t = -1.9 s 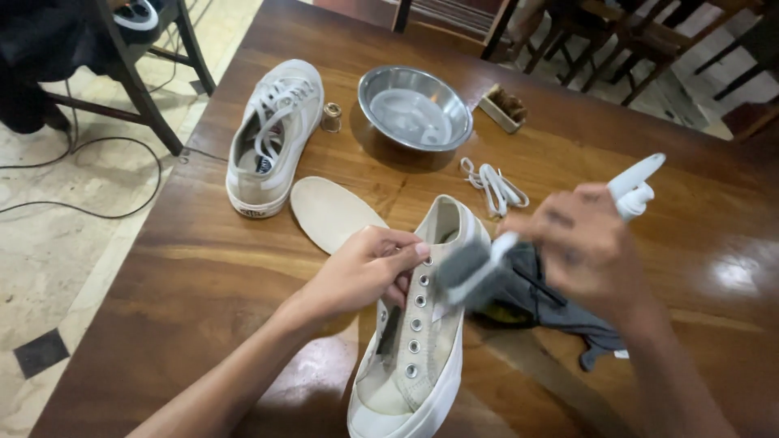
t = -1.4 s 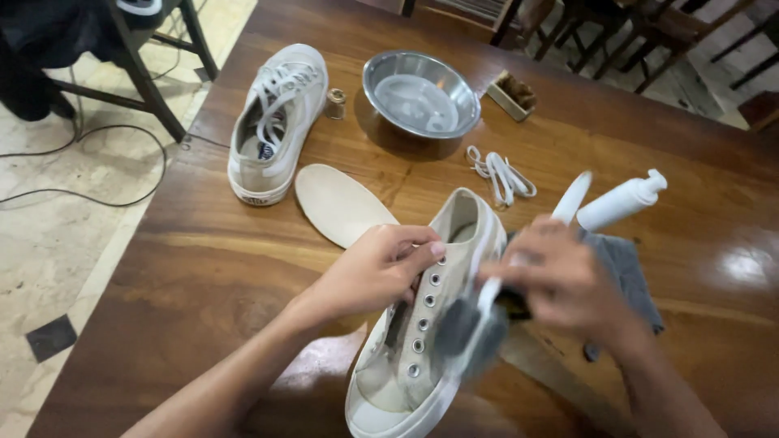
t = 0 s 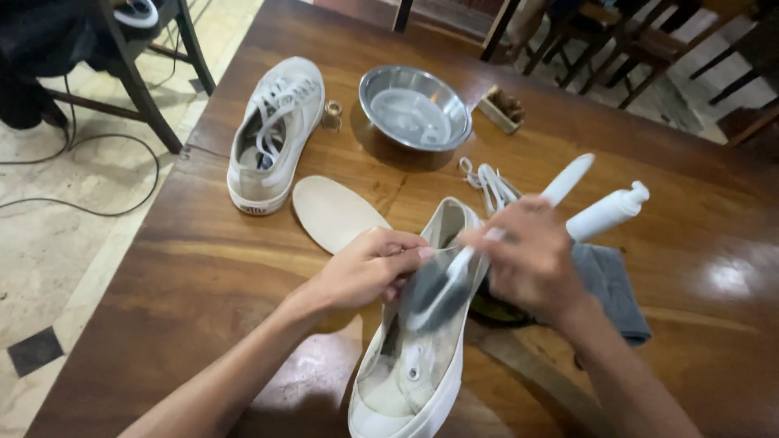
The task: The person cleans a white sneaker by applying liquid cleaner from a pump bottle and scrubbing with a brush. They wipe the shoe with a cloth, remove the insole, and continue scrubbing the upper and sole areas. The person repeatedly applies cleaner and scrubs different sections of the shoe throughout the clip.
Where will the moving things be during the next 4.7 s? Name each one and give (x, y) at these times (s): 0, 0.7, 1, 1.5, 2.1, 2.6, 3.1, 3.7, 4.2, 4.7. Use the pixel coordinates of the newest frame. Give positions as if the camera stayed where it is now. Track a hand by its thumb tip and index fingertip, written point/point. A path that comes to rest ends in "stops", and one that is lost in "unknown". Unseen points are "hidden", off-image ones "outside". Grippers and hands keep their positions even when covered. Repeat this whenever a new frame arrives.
unlaced beige and white sneaker: (420, 335) (427, 321) (429, 321) (425, 322) (412, 310) (419, 329) (424, 332) (447, 341) (441, 330) (426, 327)
white-handled scrub brush: (475, 249) (492, 297) (496, 304) (543, 255) (471, 318) (504, 214) (523, 270) (549, 255) (557, 267) (502, 272)
left hand: (427, 256)/(439, 270) (438, 251)/(426, 276) (440, 255)/(431, 281) (432, 246)/(413, 270) (418, 223)/(447, 227) (414, 222)/(439, 245) (434, 232)/(454, 235) (456, 325)/(467, 258) (456, 298)/(472, 270) (446, 256)/(451, 267)
right hand: (488, 239)/(468, 247) (499, 273)/(483, 280) (508, 282)/(484, 288) (549, 256)/(525, 251) (463, 371)/(468, 322) (467, 226)/(494, 245) (503, 261)/(518, 261) (531, 245)/(553, 266) (530, 271)/(559, 279) (482, 233)/(519, 273)

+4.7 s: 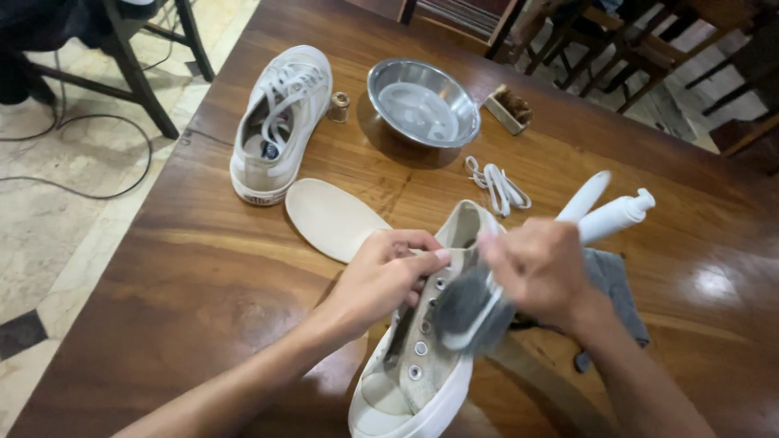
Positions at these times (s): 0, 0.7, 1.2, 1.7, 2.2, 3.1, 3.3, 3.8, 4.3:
unlaced beige and white sneaker: (426, 328) (429, 333) (427, 325) (422, 325) (422, 329) (413, 320) (420, 314) (418, 307) (418, 325)
white-handled scrub brush: (505, 274) (495, 253) (553, 208) (496, 271) (493, 291) (475, 315) (501, 271) (477, 331) (532, 287)
left hand: (449, 255)/(454, 267) (442, 257)/(447, 269) (441, 252)/(431, 269) (437, 253)/(440, 268) (439, 261)/(446, 265) (423, 236)/(427, 247) (417, 229)/(424, 240) (432, 229)/(424, 254) (441, 239)/(431, 267)
right hand: (487, 233)/(522, 275) (488, 217)/(509, 243) (550, 159)/(564, 218) (484, 230)/(516, 271) (479, 253)/(513, 291) (472, 261)/(495, 308) (500, 238)/(510, 283) (486, 281)/(486, 316) (517, 286)/(524, 292)

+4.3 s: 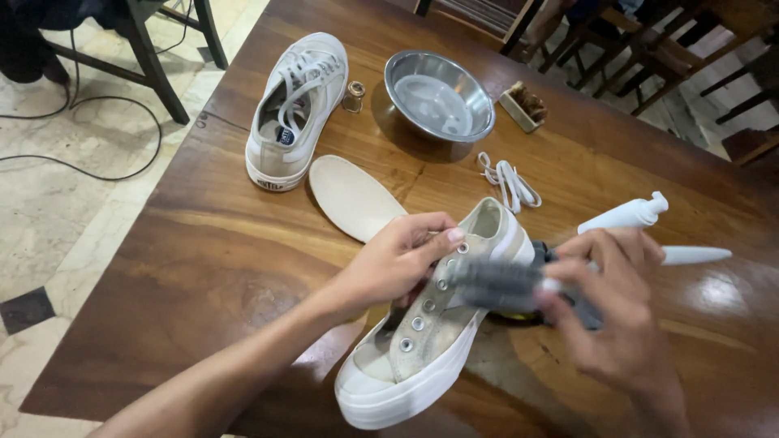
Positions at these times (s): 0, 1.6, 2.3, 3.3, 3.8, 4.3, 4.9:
white-handled scrub brush: (554, 283) (504, 348) (524, 288) (511, 273) (588, 225) (560, 247) (568, 219)
left hand: (462, 232)/(451, 260) (464, 248)/(454, 271) (463, 246)/(453, 267) (459, 246)/(450, 268) (461, 239)/(446, 260) (459, 236)/(451, 259) (446, 228)/(448, 248)
right hand: (538, 282)/(544, 288) (500, 365)/(434, 347) (462, 356)/(467, 303) (477, 332)/(461, 295) (546, 221)/(552, 212) (534, 232)/(527, 236) (562, 181)/(563, 250)

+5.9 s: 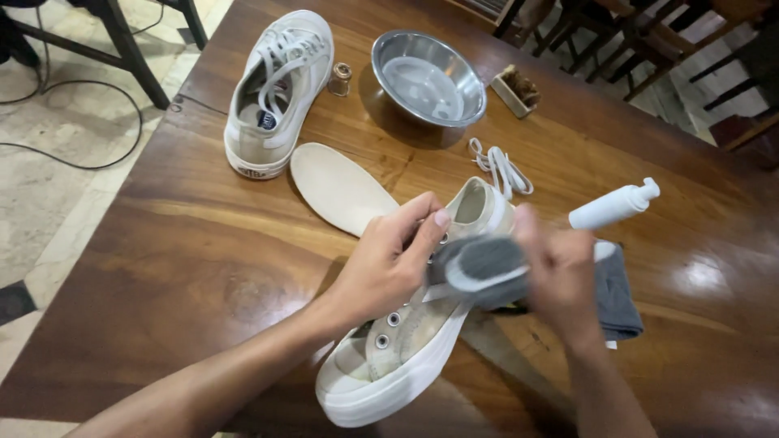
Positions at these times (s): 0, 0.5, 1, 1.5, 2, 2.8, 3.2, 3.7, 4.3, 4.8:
unlaced beige and white sneaker: (416, 309) (418, 293) (424, 296) (432, 288) (430, 286) (437, 294) (420, 309) (438, 294) (422, 292) (422, 285)
white-handled scrub brush: (523, 264) (500, 319) (494, 359) (491, 353) (481, 344) (487, 323) (514, 270) (570, 201) (529, 221) (557, 156)
left hand: (440, 212)/(442, 233) (431, 206)/(424, 231) (426, 204)/(421, 229) (431, 207)/(422, 233) (442, 217)/(434, 238) (452, 224)/(453, 242) (443, 218)/(446, 235) (431, 205)/(436, 237) (427, 201)/(431, 232) (417, 190)/(418, 224)
right hand: (516, 220)/(530, 276) (482, 273)/(507, 335) (468, 297)/(516, 352) (464, 297)/(503, 348) (450, 292)/(497, 343) (479, 273)/(499, 319) (520, 217)/(524, 274) (577, 162)/(568, 222) (531, 173)/(531, 241) (550, 117)/(545, 177)

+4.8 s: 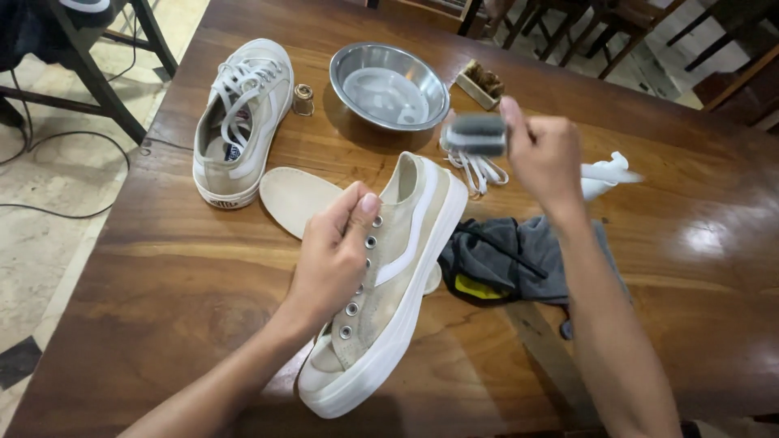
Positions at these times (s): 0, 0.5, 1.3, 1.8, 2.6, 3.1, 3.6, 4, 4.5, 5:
unlaced beige and white sneaker: (387, 286) (386, 289) (408, 295) (413, 291) (405, 289) (397, 297) (396, 264) (403, 304) (427, 256) (452, 281)
white-handled scrub brush: (511, 144) (475, 119) (477, 134) stops
gray and yellow cloth with black trim: (487, 262) (487, 262) (572, 227) (520, 240) (485, 325) stops
plain gray cloth: (554, 262) (554, 262) (554, 262) (554, 262) (635, 275) (525, 200) (453, 330) (488, 183) (594, 291) (588, 304)
left hand: (370, 195)/(377, 228) (361, 192)/(368, 226) (404, 220)/(415, 203) (422, 207)/(433, 206) (402, 202)/(415, 202) (388, 218)/(380, 207) (385, 207)/(393, 202) (407, 227)/(425, 224) (473, 295)/(455, 305) (485, 322)/(471, 285)
right hand: (499, 107)/(505, 165) (481, 98)/(472, 110) (568, 214)/(578, 207) (563, 202)/(547, 188) (570, 269)/(563, 243) (455, 184)/(457, 159) (419, 369)/(393, 360) (453, 194)/(460, 160) (577, 264)/(586, 246) (486, 228)/(487, 231)

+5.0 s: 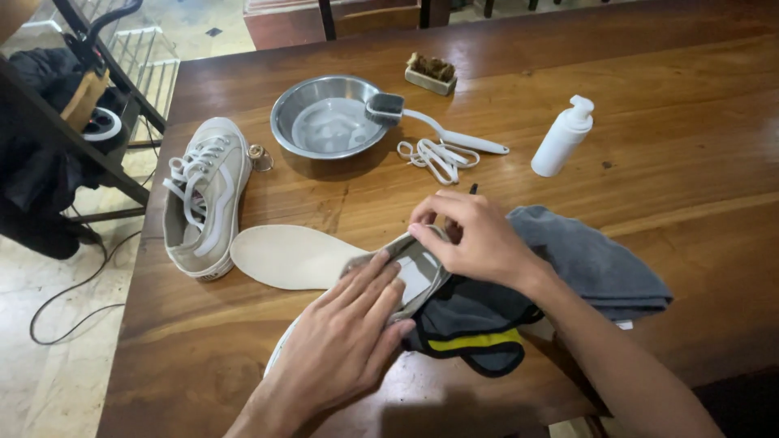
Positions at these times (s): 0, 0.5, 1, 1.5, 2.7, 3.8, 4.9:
unlaced beige and white sneaker: (383, 292) (372, 309) (384, 298) (336, 299) (365, 297) (339, 285) (318, 296)
white pump bottle: (561, 139) (561, 139) (561, 139) (561, 139) (561, 139) (392, 225) (384, 279)
left hand: (414, 327)/(400, 292) (345, 310)/(353, 307) (345, 360)/(359, 355) (259, 234)/(280, 237) (367, 289)/(359, 299) (336, 286)/(332, 278) (303, 273)/(310, 285)
right hand: (413, 227)/(417, 230) (423, 229)/(421, 230) (428, 217)/(434, 227) (419, 406)/(407, 422) (540, 145)/(608, 90) (400, 235)/(360, 224) (374, 286)/(353, 277)

